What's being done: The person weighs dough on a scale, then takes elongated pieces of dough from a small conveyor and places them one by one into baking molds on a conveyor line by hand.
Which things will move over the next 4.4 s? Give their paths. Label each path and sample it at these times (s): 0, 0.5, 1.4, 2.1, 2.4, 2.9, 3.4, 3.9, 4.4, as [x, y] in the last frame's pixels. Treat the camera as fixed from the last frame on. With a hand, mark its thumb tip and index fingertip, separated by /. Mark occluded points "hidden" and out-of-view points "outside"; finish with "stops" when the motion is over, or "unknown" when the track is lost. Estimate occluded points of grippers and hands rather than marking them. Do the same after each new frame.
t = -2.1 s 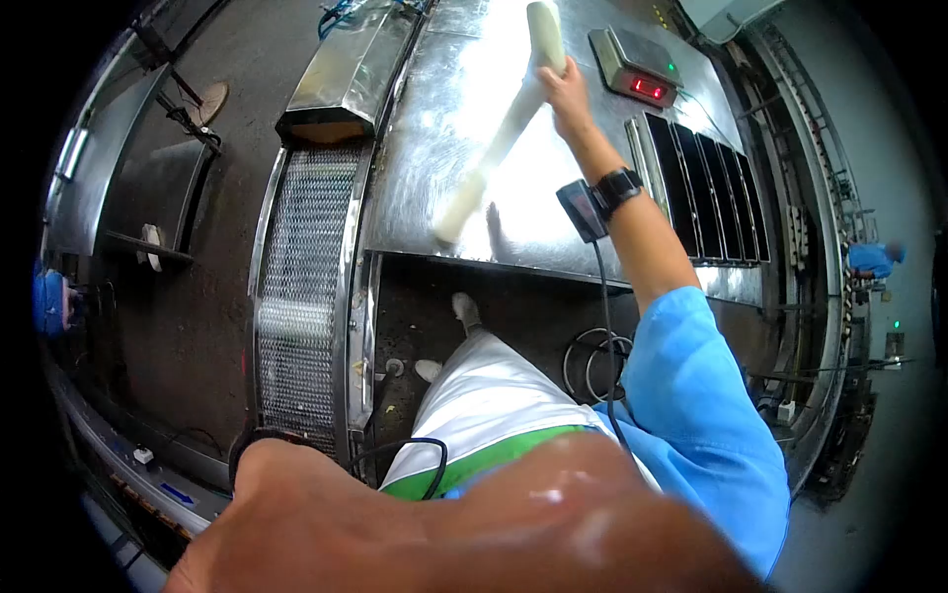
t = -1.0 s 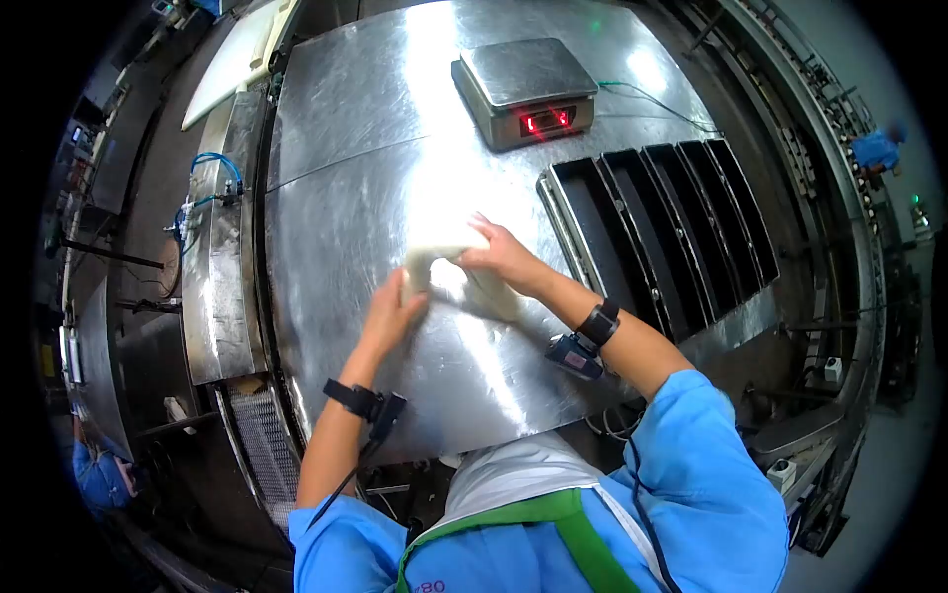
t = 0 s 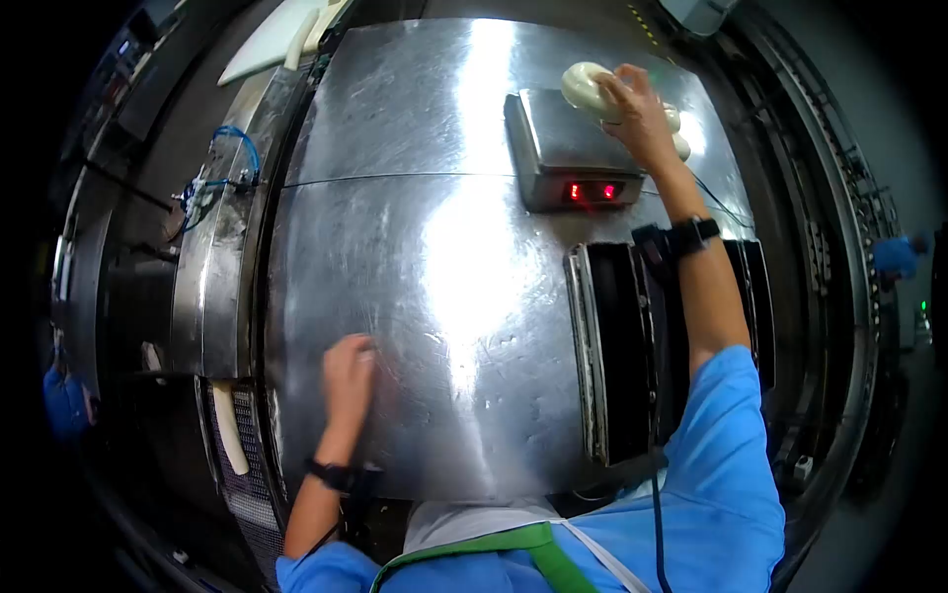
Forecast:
long pale dough log: [610, 98] [581, 119] [490, 287] hidden outside outside outside stops
long pale dough log: [228, 428] [228, 431] outside outside outside outside outside outside outside
long pale dough log: hidden hidden hidden hidden hidden [218, 585] [215, 550] outside hidden
left hand: [364, 361]/[360, 345] [238, 466]/[223, 460] outside outside outside outside outside outside outside
right hand: [603, 122]/[600, 76] [596, 84]/[608, 62] [435, 302]/[433, 270] unknown

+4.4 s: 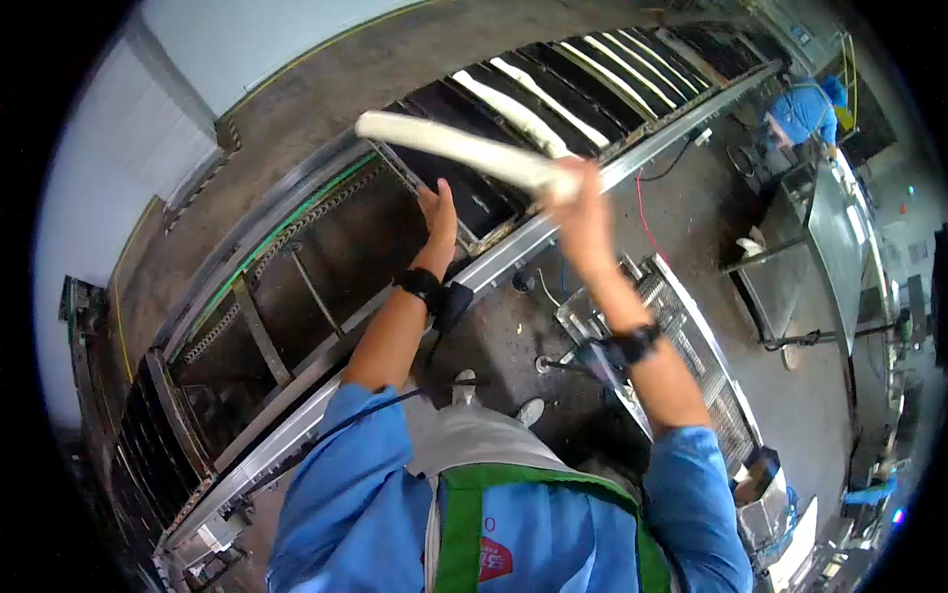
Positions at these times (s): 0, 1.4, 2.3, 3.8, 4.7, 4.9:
long pale dough log: [467, 151] [327, 236] stops
long pale dough log: hidden [761, 426] [145, 393] stops
long pale dough log: hidden hidden hidden [424, 164] [207, 317] [207, 317]
black five-slot baking mold: [504, 130] [414, 179] [424, 174] [304, 248] hidden hidden
left hand: [443, 181]/[417, 189] [340, 260]/[329, 242] [382, 256]/[375, 233] [353, 310]/[345, 293] [609, 247]/[616, 231] [669, 286]/[675, 272]
right hand: [560, 193]/[575, 175] [782, 394]/[788, 384] [594, 315]/[592, 287] [575, 360]/[588, 290] [703, 493]/[710, 490] [701, 506]/[714, 500]

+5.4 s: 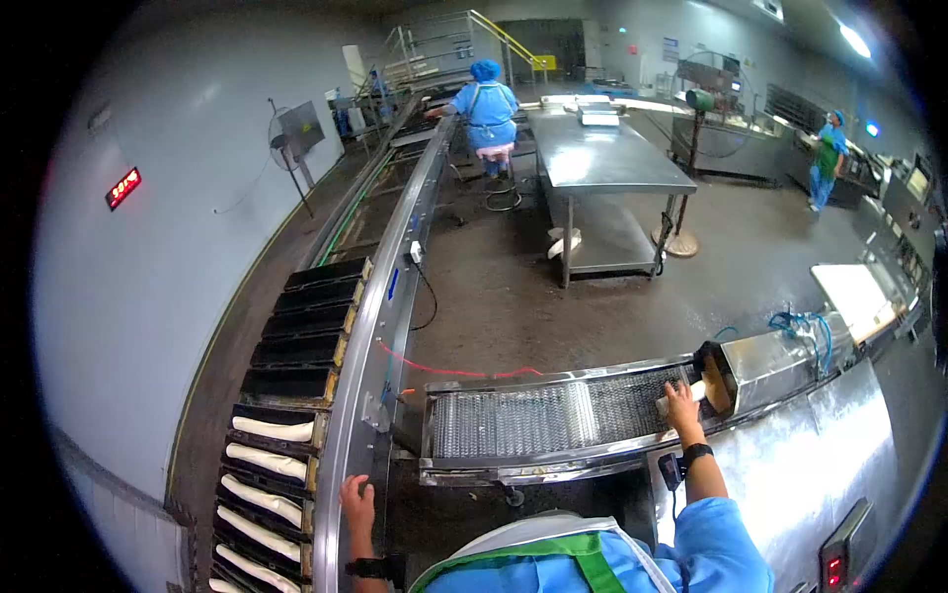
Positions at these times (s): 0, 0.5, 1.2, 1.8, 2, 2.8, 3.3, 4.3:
long pale dough log: [686, 396] [660, 401] [285, 362] [282, 419] [292, 415] [324, 350] stops
long pale dough log: hidden hidden hidden hidden hidden [591, 360] [601, 352] [301, 373]
black five-slot baking mold: [308, 332] [308, 332] [308, 332] [285, 399] [291, 393] [340, 325] [336, 313] [328, 338]
left hand: [371, 487]/[366, 479] [358, 508]/[353, 502] [292, 459]/[286, 462] [303, 455]/[297, 460] [311, 450]/[304, 454] [345, 379]/[334, 380] [354, 373]/[346, 376] [345, 382]/[329, 381]
right hand: [660, 407]/[666, 389] [631, 417]/[623, 398] [308, 318]/[309, 301] [320, 430]/[319, 423] [325, 434]/[318, 419] [576, 373]/[571, 361] [585, 354]/[585, 347] [414, 357]/[413, 349]

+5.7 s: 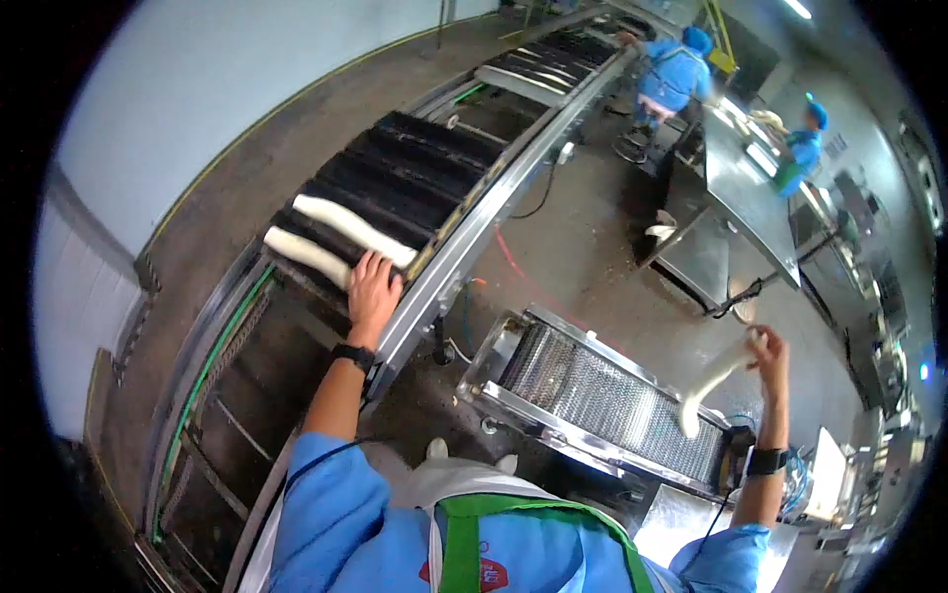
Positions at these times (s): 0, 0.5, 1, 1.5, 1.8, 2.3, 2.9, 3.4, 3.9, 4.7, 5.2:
long pale dough log: [714, 378] [392, 167] [239, 242] stops
long pale dough log: hidden hidden hidden hidden [724, 455] [677, 282] [332, 182] stops
long pale dough log: hidden hidden hidden hidden hidden hidden hidden hidden hidden [534, 123] [283, 217]
black five-slot baking mold: [382, 203] [367, 207] [376, 205] [385, 204] [369, 220] [326, 257] [297, 293] [312, 278] [301, 287] [269, 277] [252, 258]
left hand: [395, 279]/[388, 262] [385, 282]/[377, 266] [370, 288]/[364, 270] [365, 296]/[355, 273] [347, 317]/[335, 294] [307, 367]/[291, 345] [273, 410]/[253, 391] [272, 393]/[252, 376] [241, 413]/[223, 402] [273, 336]/[259, 315] [317, 279]/[320, 256]
right hand: [749, 343]/[748, 331] [507, 176]/[509, 148] [661, 416]/[673, 395] [692, 463]/[706, 449] [702, 434]/[706, 430] [789, 278]/[787, 254] [550, 330]/[540, 311] [709, 450]/[717, 432] [734, 441]/[736, 434] [676, 179]/[669, 146] [368, 257]/[344, 248]

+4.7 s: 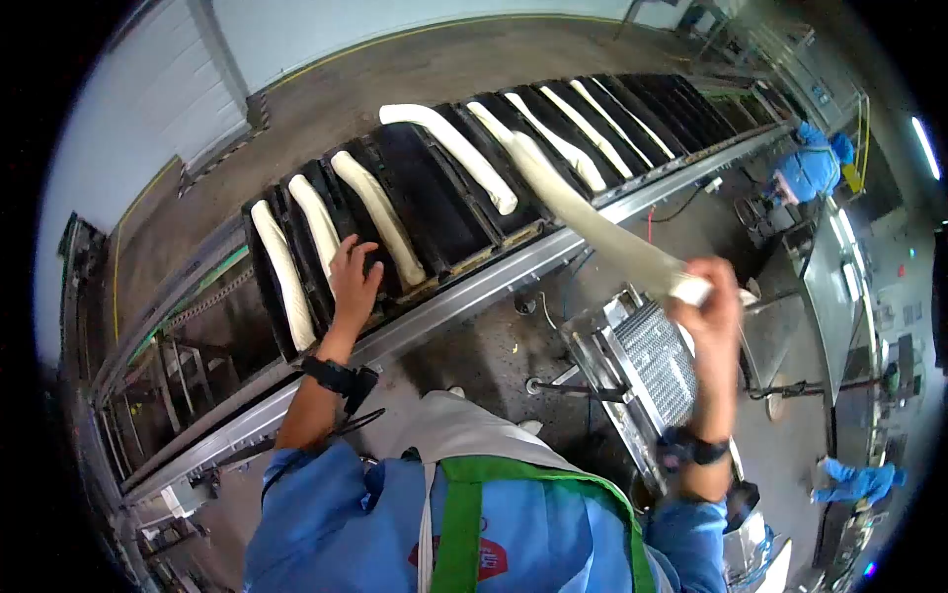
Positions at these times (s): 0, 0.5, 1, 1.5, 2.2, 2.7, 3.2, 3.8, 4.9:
long pale dough log: [456, 147] [456, 147] [456, 147] [460, 151] [474, 147] [581, 127] hidden hidden hidden
long pale dough log: [595, 228] [412, 184] [414, 167] [414, 167] [414, 167] [414, 167] hidden hidden hidden
long pale dough log: hidden hidden hidden hidden [771, 410] [771, 410] [773, 389] [796, 332] [652, 135]
black five-slot baking mold: [385, 219] [377, 201] [377, 201] [377, 201] [377, 201] [377, 201] hidden hidden hidden
left hand: [375, 266]/[370, 247] [423, 240]/[430, 224] [460, 185]/[459, 177] [503, 190]/[492, 196] [468, 130]/[455, 114] [703, 147]/[686, 139] [667, 146]/[646, 133] [669, 146]/[644, 139] [674, 152]/[664, 137]
right hand: [675, 303]/[685, 277] [465, 240]/[451, 227] [517, 249]/[508, 232] [654, 255]/[648, 248] [723, 267]/[718, 260] [773, 311]/[776, 299] [783, 338]/[786, 325] [812, 272]/[812, 263] [755, 310]/[760, 304]

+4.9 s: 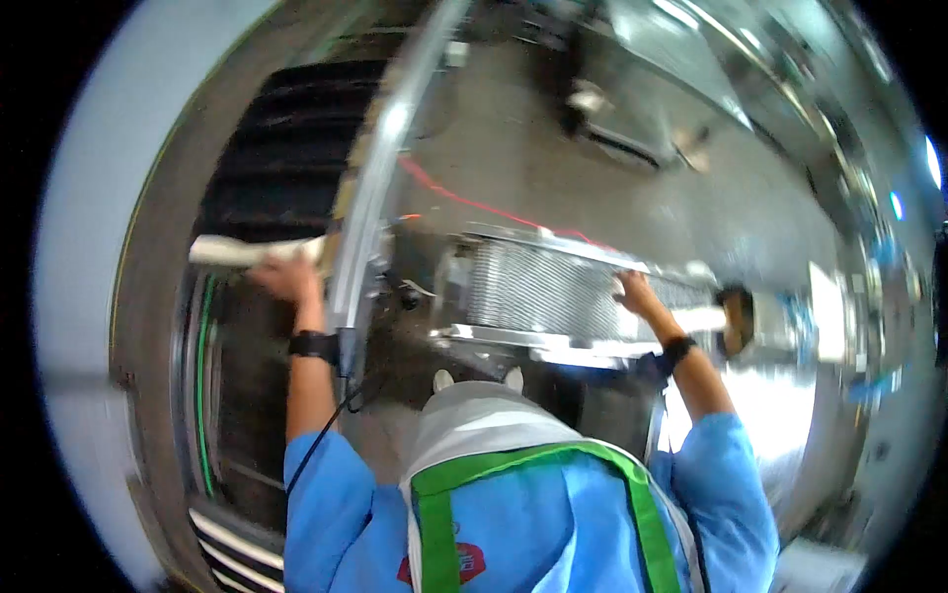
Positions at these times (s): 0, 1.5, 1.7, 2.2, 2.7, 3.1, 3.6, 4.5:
long pale dough log: [259, 252] [224, 297] stops
long pale dough log: [696, 319] [696, 319] [696, 319] [275, 166] [236, 222] stops
long pale dough log: hidden hidden [726, 330] [723, 325] [733, 195] [265, 165] stops
black five-slot baking mold: [284, 166] [278, 152] [289, 142] [293, 126] [269, 175] [253, 181] [283, 160] [280, 178]
left hand: [296, 251]/[265, 252] [309, 226]/[307, 237] [315, 216]/[310, 223] [335, 192]/[325, 160] [325, 224]/[319, 208] [319, 236]/[314, 224] [320, 230]/[318, 212] [313, 249]/[308, 238]
right hand: [610, 299]/[610, 277] [518, 215]/[509, 193] [634, 285]/[634, 257] [693, 329]/[694, 316] [798, 173]/[800, 156] [359, 132]/[361, 112] [645, 288]/[647, 265] [749, 262]/[751, 250]

